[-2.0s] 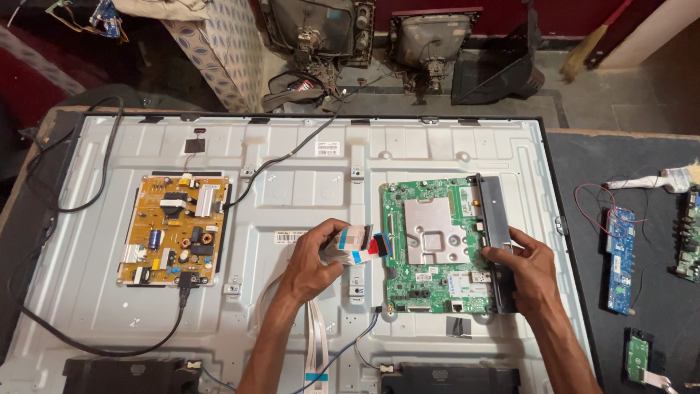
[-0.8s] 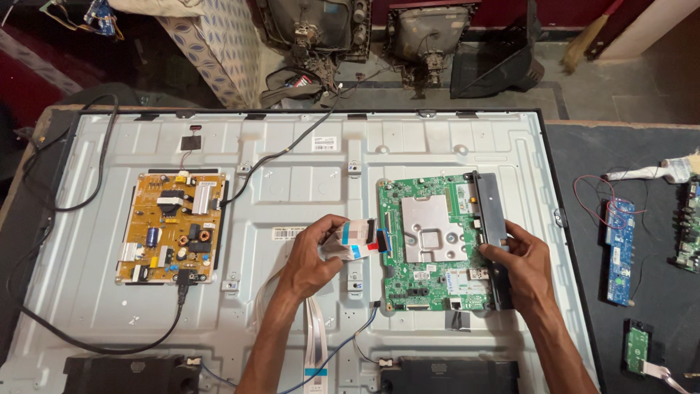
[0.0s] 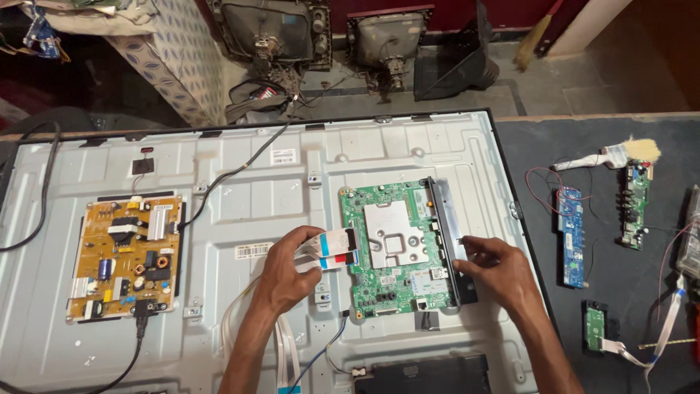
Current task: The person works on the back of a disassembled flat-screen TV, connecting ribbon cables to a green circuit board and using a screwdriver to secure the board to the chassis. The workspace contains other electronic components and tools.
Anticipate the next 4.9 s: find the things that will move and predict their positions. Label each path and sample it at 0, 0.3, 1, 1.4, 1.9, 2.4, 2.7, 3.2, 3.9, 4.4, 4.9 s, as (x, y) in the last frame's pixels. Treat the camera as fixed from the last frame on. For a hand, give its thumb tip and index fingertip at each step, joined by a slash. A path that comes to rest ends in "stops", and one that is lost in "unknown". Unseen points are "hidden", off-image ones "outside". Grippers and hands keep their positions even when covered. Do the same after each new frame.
green circuit board with black bracket: (402, 246) (404, 247) (405, 243) (408, 246) (410, 245) (407, 245) (408, 245) (409, 245) (409, 248) (406, 256) (407, 270)
white ribbon cables with blue stripes: (320, 252) (328, 255) (347, 238) (344, 243) (346, 243) (344, 245) (343, 247) (341, 248) (336, 246) (313, 260) (313, 260)
thin blue wire with connector: (316, 357) (316, 357) (316, 357) (316, 357) (316, 357) (316, 357) (316, 357) (316, 357) (316, 357) (283, 390) (277, 369)
left hand: (316, 267)/(322, 238) (327, 269)/(332, 241) (353, 241)/(342, 230) (355, 235)/(349, 237) (353, 236)/(349, 242) (351, 235)/(346, 241) (351, 236)/(346, 243) (352, 235)/(346, 242) (353, 236)/(343, 229) (345, 322)/(337, 305) (355, 321)/(349, 312)
right hand: (457, 263)/(468, 240) (466, 268)/(468, 247) (465, 268)/(469, 265) (468, 268)/(472, 271) (469, 262)/(472, 264) (469, 263)/(471, 265) (468, 263)/(471, 264) (468, 265)/(474, 259) (449, 288)/(461, 274) (452, 290)/(463, 276) (436, 327)/(447, 304)

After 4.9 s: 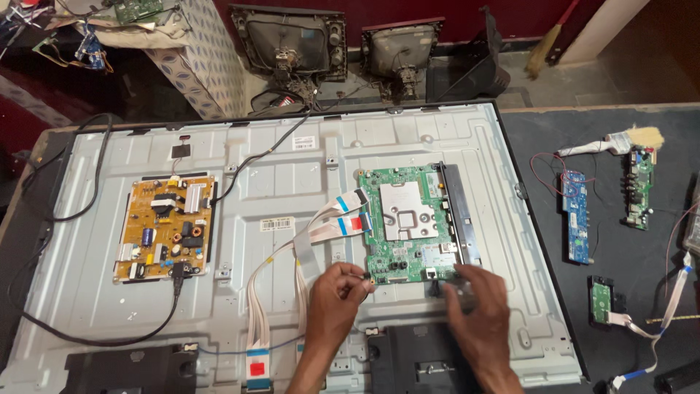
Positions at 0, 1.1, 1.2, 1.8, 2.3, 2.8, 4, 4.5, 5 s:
thin blue wire with connector: (295, 339) (297, 334) (298, 334) (309, 337) (318, 339) stops
red-handled screwdriver: (699, 274) (699, 274) (699, 274) (699, 274) (699, 274) outside (540, 319) (535, 295) (520, 283)
left hand: (368, 283)/(362, 276) (378, 291)/(366, 277) (379, 291)/(366, 277) (230, 274)/(222, 266) (238, 291)/(229, 293) (257, 345)/(250, 339) (441, 393)/(447, 375) (430, 382)/(427, 377) (431, 384)/(427, 381)
right hand: (443, 291)/(453, 269) (389, 298)/(389, 283) (391, 299)/(391, 286) (414, 291)/(415, 280) (609, 300)/(629, 290) (690, 308)/outside (552, 356)/(563, 328) (544, 335)/(555, 308) (535, 319)/(541, 296)

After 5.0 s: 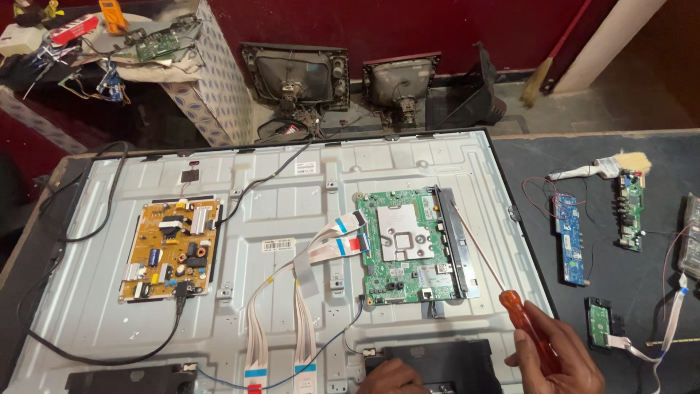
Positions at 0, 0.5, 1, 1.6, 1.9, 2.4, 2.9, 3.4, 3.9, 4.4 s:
red-handled screwdriver: (506, 293) (481, 293) (487, 316) (452, 366) (425, 375) hidden hidden (324, 368) (307, 356) (321, 335)
left hand: outside outside (379, 314)/(387, 314) (365, 310)/(372, 304) (366, 309)/(374, 305) (370, 315)/(376, 311) (372, 315)/(378, 309) (363, 318)/(366, 292) (363, 323)/(367, 297) (370, 305)/(371, 290)
right hand: (524, 330)/(529, 307) (508, 327)/(508, 307) (533, 329)/(553, 304) (533, 323)/(581, 288) (527, 325)/(574, 288) (511, 322)/(559, 278) (470, 327)/(515, 279) (420, 296)/(440, 244) (398, 293)/(403, 243) (361, 297)/(362, 236)

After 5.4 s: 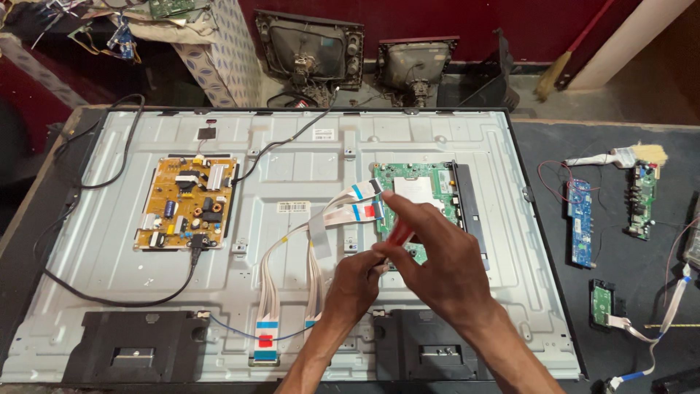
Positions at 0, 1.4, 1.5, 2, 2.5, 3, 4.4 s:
red-handled screwdriver: (395, 241) (393, 244) (398, 247) (414, 258) (414, 253) stops
left hand: (385, 265)/(388, 253) (391, 260)/(392, 244) (395, 260)/(394, 246) (379, 272)/(387, 251) (412, 348)/(428, 330) (445, 366)/(449, 360) (436, 357)/(445, 350)
right hand: (380, 249)/(389, 188) (383, 246)/(396, 191) (387, 247)/(391, 190) (398, 254)/(404, 200) (393, 255)/(400, 196) (391, 252)/(404, 189) (400, 257)/(431, 216)

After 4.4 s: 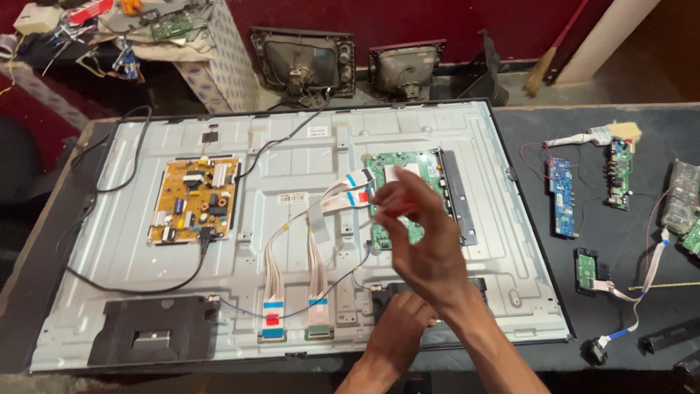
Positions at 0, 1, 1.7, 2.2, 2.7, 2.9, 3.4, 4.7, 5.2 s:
red-handled screwdriver: (389, 208) (551, 286) (548, 276) (551, 274) (553, 270) (553, 268) (558, 261) (538, 246) (500, 204)
left hand: (429, 324)/(436, 316) (428, 285)/(428, 280) (426, 272)/(430, 272) (430, 268)/(434, 265) (431, 265)/(436, 264) (432, 265)/(437, 265) (432, 262)/(440, 264) (452, 271)/(456, 270) (444, 262)/(455, 224)
right hand: (382, 218)/(400, 173) (571, 282)/(677, 261) (563, 275)/(664, 246) (565, 275)/(671, 247) (568, 270)/(674, 244) (567, 269)/(672, 239) (573, 262)/(674, 229) (527, 254)/(606, 204) (493, 210)/(530, 158)

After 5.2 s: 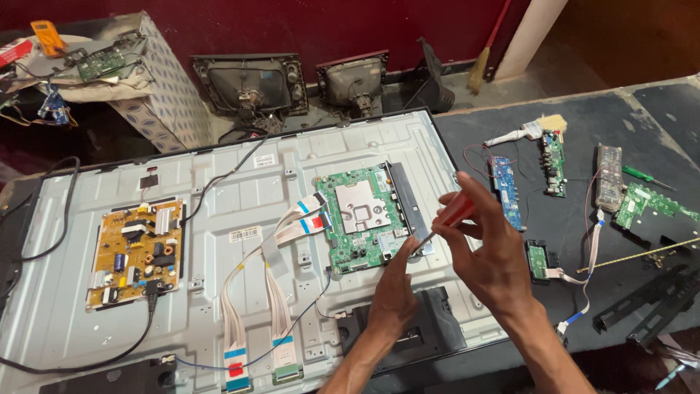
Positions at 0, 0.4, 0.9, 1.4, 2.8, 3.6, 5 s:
red-handled screwdriver: (442, 223) (438, 222) (438, 218) (434, 218) (436, 218) (429, 216) (433, 225)
left hand: (405, 278)/(410, 239) (404, 280)/(413, 238) (404, 287)/(414, 238) (402, 290)/(414, 241) (405, 295)/(414, 242) stops
right hand: (437, 228)/(462, 176) (433, 226)/(454, 177) (433, 223)/(451, 170) (425, 219)/(443, 168) (417, 219)/(440, 165) (423, 219)/(436, 165) (423, 225)/(442, 180)

